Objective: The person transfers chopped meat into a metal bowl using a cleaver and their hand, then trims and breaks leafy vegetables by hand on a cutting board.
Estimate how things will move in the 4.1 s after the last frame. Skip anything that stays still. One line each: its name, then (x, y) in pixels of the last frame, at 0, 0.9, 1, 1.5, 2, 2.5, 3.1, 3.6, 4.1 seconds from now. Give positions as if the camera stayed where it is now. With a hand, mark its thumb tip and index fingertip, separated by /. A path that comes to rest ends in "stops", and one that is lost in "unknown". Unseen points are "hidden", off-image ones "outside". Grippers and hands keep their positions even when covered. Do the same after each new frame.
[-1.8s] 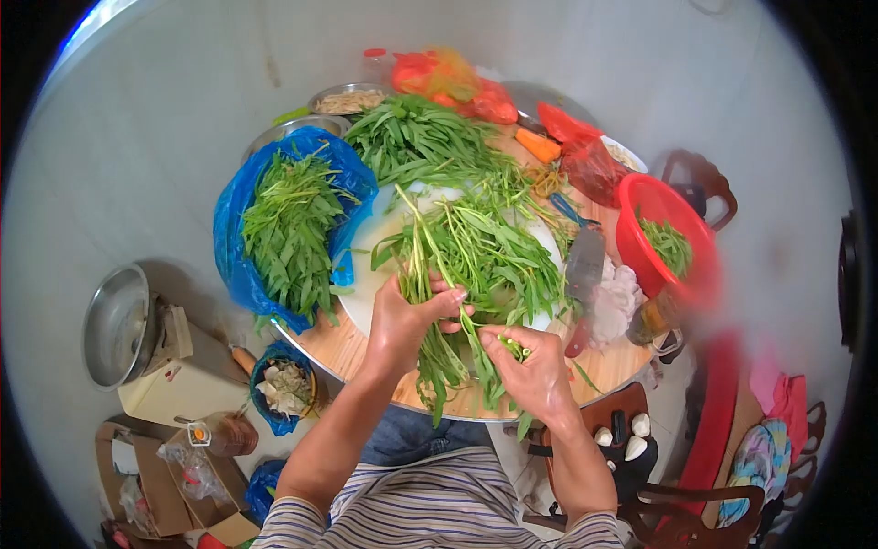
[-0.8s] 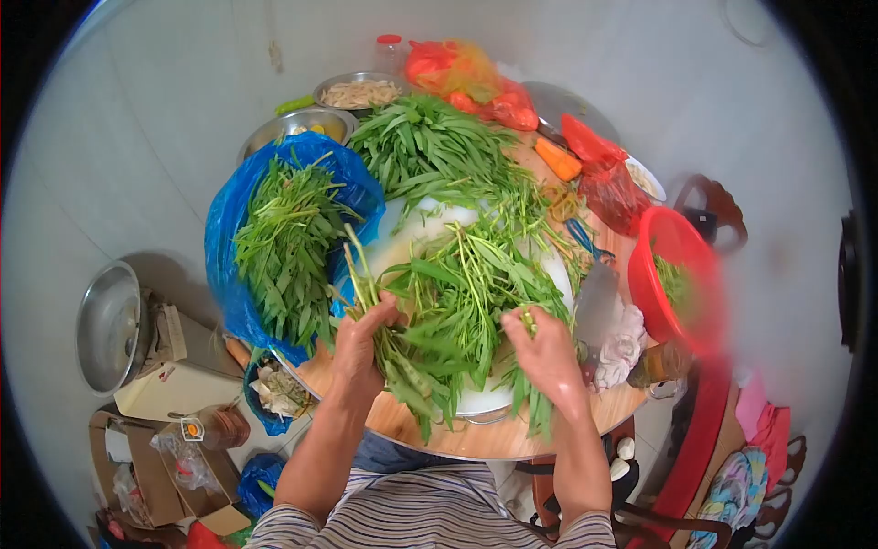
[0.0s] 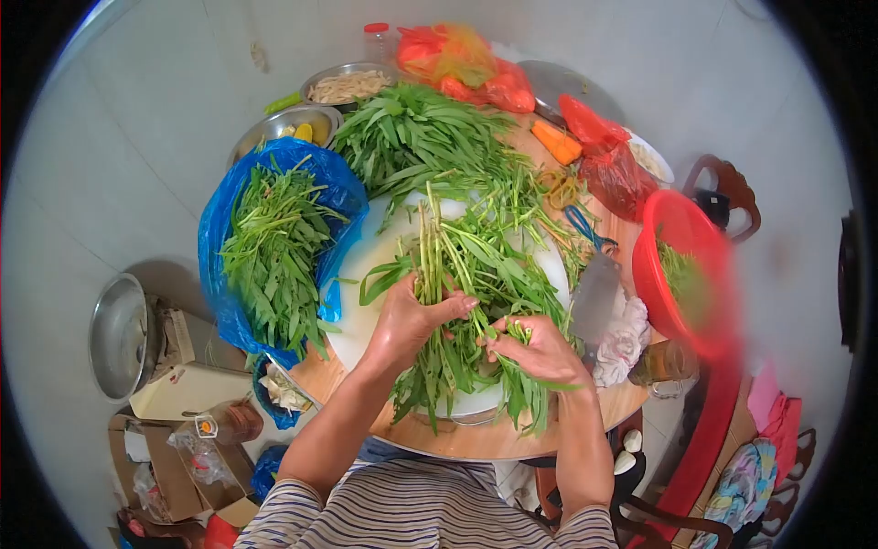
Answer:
bunch of water spinach stalks: (436, 309) (370, 316) (366, 316) (418, 314) (419, 319) (397, 318) (362, 315) (415, 306) (415, 305)
handful of trimmed leafy sprigs: (521, 368) (493, 330) (496, 326) (507, 358) (495, 381) (515, 357) (491, 315) (489, 341) (492, 360)
left hand: (473, 302)/(457, 291) (380, 267)/(382, 277) (383, 268)/(383, 276) (455, 294)/(441, 286) (454, 298)/(442, 292) (418, 298)/(411, 279) (368, 269)/(370, 269) (451, 286)/(442, 270) (448, 284)/(433, 272)
right hand: (494, 338)/(486, 340) (475, 296)/(488, 299) (477, 296)/(486, 298) (484, 318)/(487, 320) (479, 345)/(479, 340) (533, 308)/(525, 317) (471, 269)/(488, 274) (463, 304)/(459, 298) (471, 318)/(473, 324)

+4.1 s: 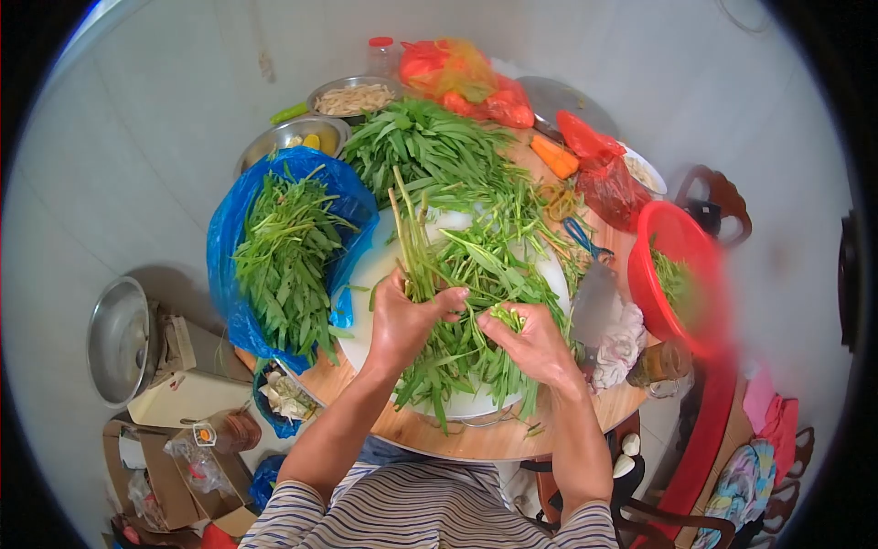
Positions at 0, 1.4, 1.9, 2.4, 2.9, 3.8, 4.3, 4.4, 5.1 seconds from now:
bunch of water spinach stalks: (432, 309) (371, 312) (378, 306) (398, 327) (413, 333) (411, 334) (377, 339) (385, 344) (438, 324)
handful of trimmed leafy sprigs: (508, 357) (703, 274) (674, 287) stops
left hand: (463, 289)/(448, 278) (366, 268)/(372, 270) (374, 262)/(382, 275) (406, 282)/(407, 295) (433, 298)/(433, 299) (438, 319)/(422, 302) (378, 307)/(376, 293) (391, 314)/(390, 299) (465, 299)/(464, 288)
right hand: (483, 321)/(484, 328) (714, 222)/(713, 229) (657, 248)/(663, 236) (527, 313)/(533, 312) (525, 321)/(529, 320) (466, 329)/(459, 338) (439, 322)/(454, 336) (437, 317)/(452, 329) (476, 327)/(480, 343)

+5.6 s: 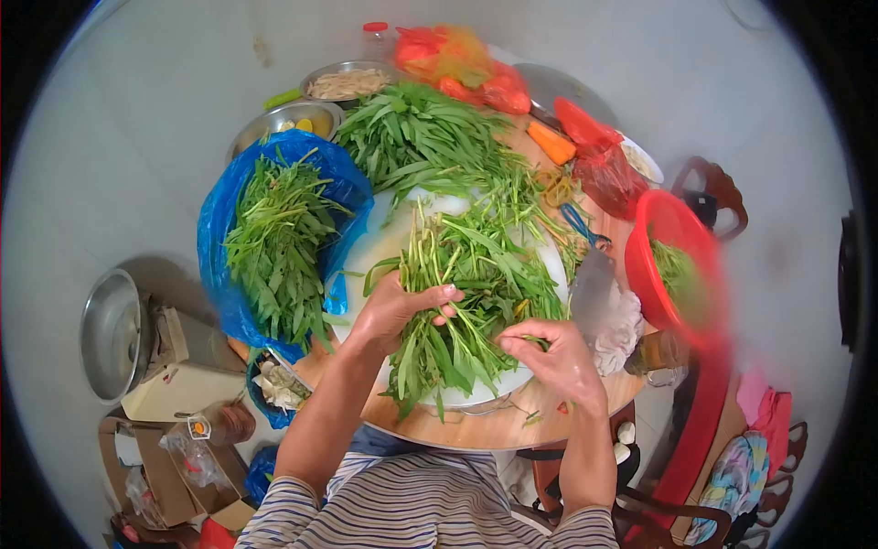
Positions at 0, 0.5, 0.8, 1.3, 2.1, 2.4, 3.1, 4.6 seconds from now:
bunch of water spinach stalks: (432, 318) (432, 326) (432, 330) (438, 331) (432, 329) (434, 334) (386, 313) (433, 318)
left hand: (455, 289)/(450, 276) (459, 293)/(454, 280) (459, 293)/(455, 279) (466, 301)/(464, 285) (454, 296)/(451, 280) (458, 300)/(455, 288) (392, 269)/(400, 270) (464, 300)/(454, 282)
right hand: (506, 342)/(503, 340) (478, 341)/(482, 336) (483, 339)/(488, 331) (520, 313)/(515, 314) (484, 349)/(488, 340) (486, 344)/(489, 335) (512, 257)/(521, 254) (481, 332)/(487, 324)

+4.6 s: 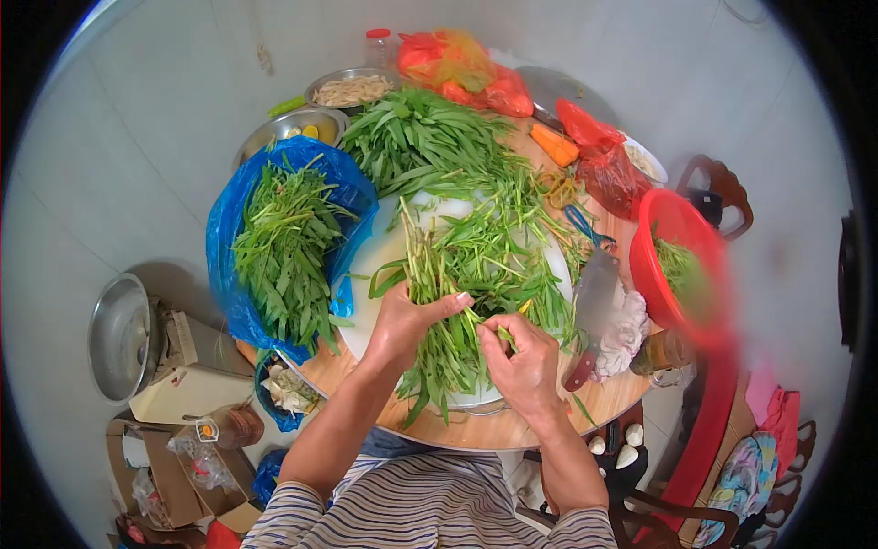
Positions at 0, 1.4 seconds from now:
bunch of water spinach stalks: (436, 318) (371, 312)
left hand: (466, 300)/(457, 283) (365, 266)/(374, 259)
right hand: (484, 331)/(490, 324) (507, 298)/(504, 282)

